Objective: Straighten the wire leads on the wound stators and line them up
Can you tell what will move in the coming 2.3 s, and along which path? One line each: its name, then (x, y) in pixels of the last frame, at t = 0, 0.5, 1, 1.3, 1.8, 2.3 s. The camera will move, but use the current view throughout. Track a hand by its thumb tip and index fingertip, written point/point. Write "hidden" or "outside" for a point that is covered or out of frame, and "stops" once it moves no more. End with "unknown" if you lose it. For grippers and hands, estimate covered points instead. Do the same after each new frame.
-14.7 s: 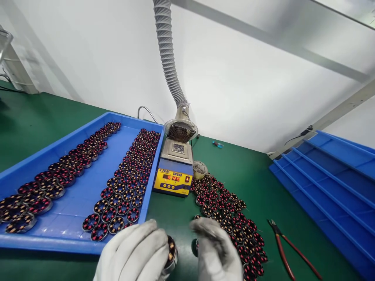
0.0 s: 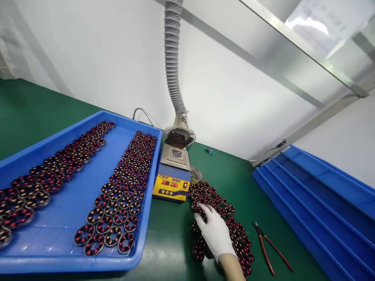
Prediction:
wound stator with red coils: hidden (192, 212) (202, 269) (191, 280) (187, 276) outside
right hand: (198, 212)/(197, 205) (189, 215)/(190, 214) (222, 276)/(199, 245) (207, 276)/(193, 254) (192, 266)/(179, 250) (206, 241)/(206, 247)

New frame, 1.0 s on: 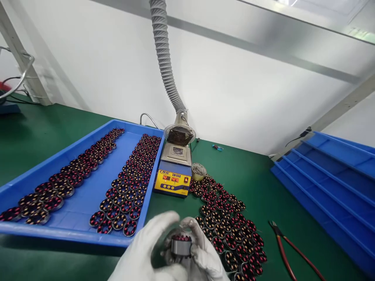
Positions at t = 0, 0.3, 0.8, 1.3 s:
wound stator with red coils: (181, 245) (170, 253) (166, 248) (164, 253)
left hand: (172, 263)/(170, 218) (167, 248)/(175, 239) (164, 244)/(166, 236) (168, 254)/(164, 246)
right hand: (197, 250)/(184, 227) (182, 248)/(176, 233) (170, 240)/(164, 229) (188, 222)/(187, 227)

